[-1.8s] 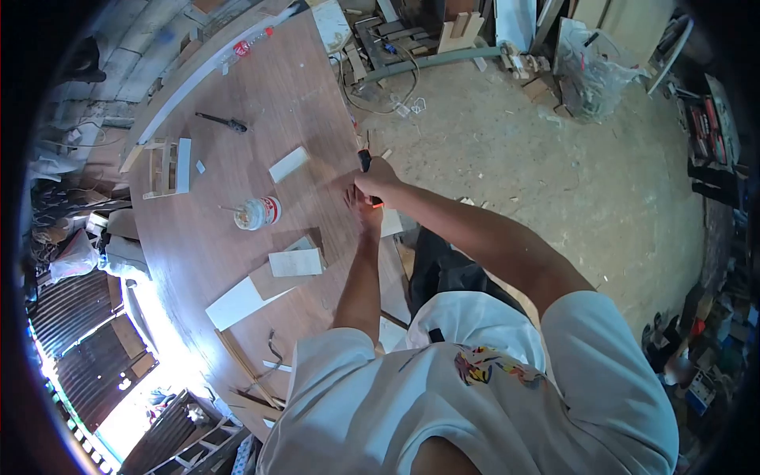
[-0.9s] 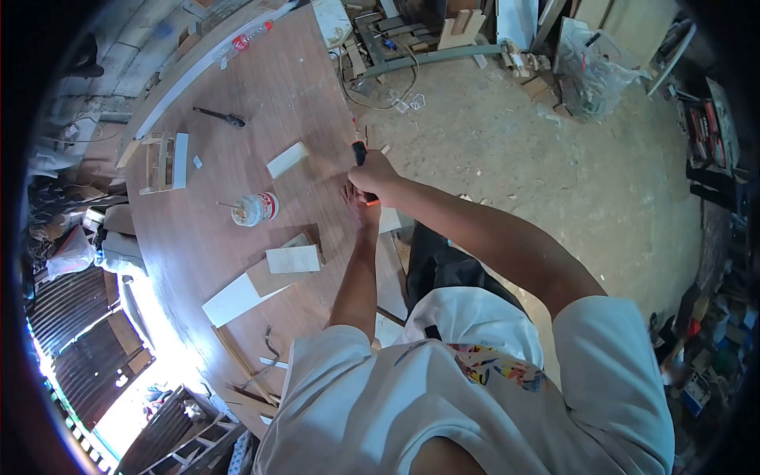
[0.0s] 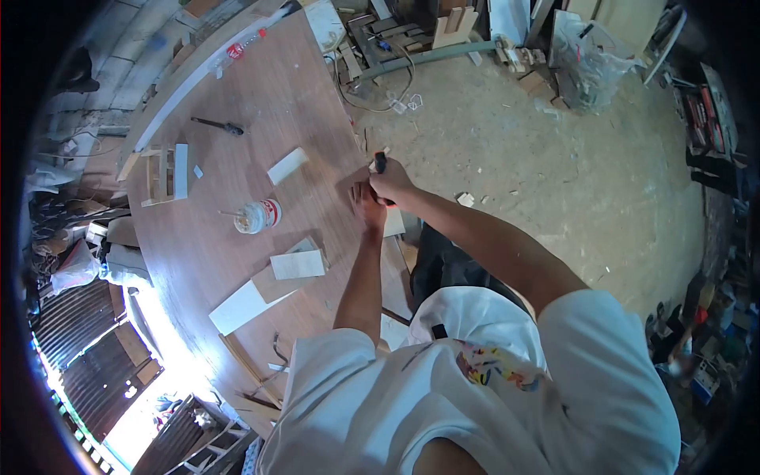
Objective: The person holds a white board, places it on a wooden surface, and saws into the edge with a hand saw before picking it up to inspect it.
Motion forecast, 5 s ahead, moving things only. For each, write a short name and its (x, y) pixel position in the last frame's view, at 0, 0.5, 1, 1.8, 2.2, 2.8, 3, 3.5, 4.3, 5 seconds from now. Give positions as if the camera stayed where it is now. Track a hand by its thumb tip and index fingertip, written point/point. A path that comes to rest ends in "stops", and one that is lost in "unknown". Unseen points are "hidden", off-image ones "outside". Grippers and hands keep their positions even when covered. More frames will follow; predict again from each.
hand saw with orange and black handle: (380, 164) (371, 159) (377, 161) (386, 186) (384, 148) (382, 130) (377, 144) (378, 154) (334, 132) (360, 140)
right hand: (366, 178)/(366, 174) (367, 173)/(366, 171) (370, 176)/(370, 177) (387, 228)/(389, 229) (375, 155)/(380, 154) (374, 154)/(381, 149) (371, 171)/(378, 164) (369, 186)/(376, 181) (331, 169)/(337, 170) (357, 167)/(358, 169)

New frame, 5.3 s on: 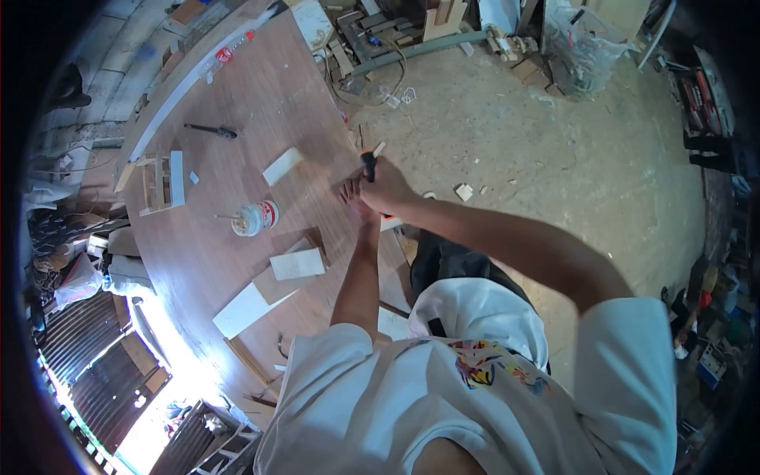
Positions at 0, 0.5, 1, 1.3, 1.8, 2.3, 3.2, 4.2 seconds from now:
hand saw with orange and black handle: (368, 166) (362, 140) (361, 150) (363, 144) (361, 156) (372, 163) (367, 172) (358, 148)

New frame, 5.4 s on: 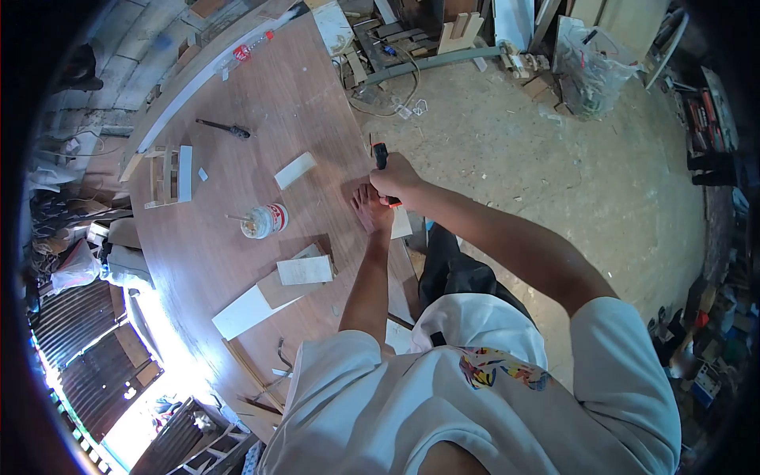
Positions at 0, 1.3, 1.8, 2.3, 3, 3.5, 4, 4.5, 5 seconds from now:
hand saw with orange and black handle: (380, 157) (396, 161) (386, 175) (378, 145) (381, 164) (391, 157) (375, 164) (391, 163) (378, 177)
right hand: (376, 177)/(376, 175) (393, 185)/(393, 183) (383, 182)/(384, 180) (374, 166)/(373, 164) (374, 179)/(377, 176) (385, 187)/(388, 185) (371, 180)/(374, 180) (385, 189)/(387, 186) (377, 188)/(379, 178)

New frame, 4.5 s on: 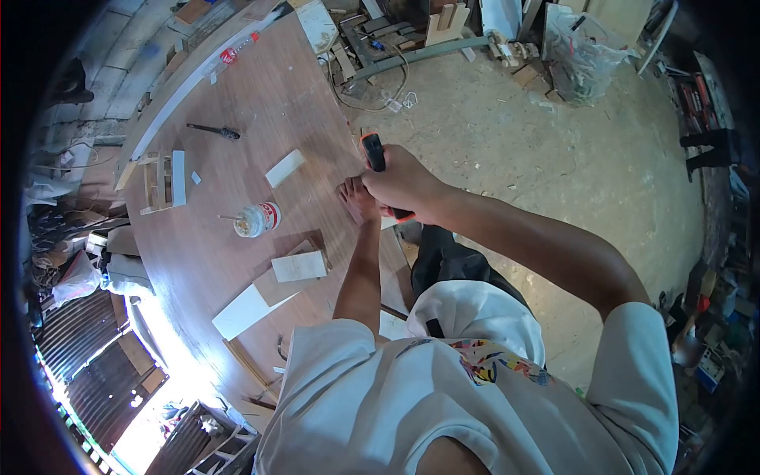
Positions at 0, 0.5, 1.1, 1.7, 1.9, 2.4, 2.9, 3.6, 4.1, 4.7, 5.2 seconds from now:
hand saw with orange and black handle: (373, 154) (365, 170) (373, 167) (384, 204) (383, 217) (482, 192) (477, 195) (541, 183) (560, 208) (532, 233) (549, 296)
small white board with a slit: (388, 221) (388, 222) (390, 220) (388, 200) (384, 200) (381, 200) (372, 194) (414, 174) (377, 182) (432, 256) (463, 331)
left hand: (372, 183)/(361, 178) (372, 182)/(362, 178) (371, 184)/(365, 181) (363, 179)/(361, 179) (358, 179)/(356, 181) (368, 176)/(358, 177) (391, 198)/(353, 188) (398, 187)/(422, 161) (386, 193)/(363, 183) (395, 271)/(441, 233) (430, 345)/(469, 308)
right hand: (369, 180)/(370, 177) (365, 181)/(366, 171) (363, 174)/(371, 180) (390, 244)/(391, 239) (391, 262)/(395, 256) (470, 246)/(475, 246) (475, 250)/(480, 250) (529, 252)/(538, 252) (542, 260)/(549, 261) (522, 273)/(531, 279) (528, 339)/(541, 340)

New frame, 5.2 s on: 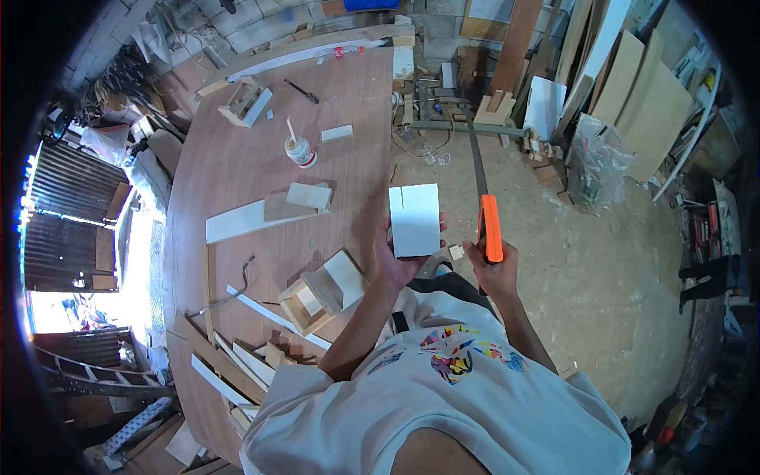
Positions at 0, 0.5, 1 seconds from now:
hand saw with orange and black handle: (486, 199) (493, 173) (487, 159)
small white board with a slit: (414, 220) (449, 207) (451, 191)
left hand: (387, 215)/(425, 202) (421, 198)/(456, 190) (426, 184)/(460, 175)
right hand: (466, 243)/(479, 257) (482, 219)/(492, 228) (477, 201)/(485, 212)

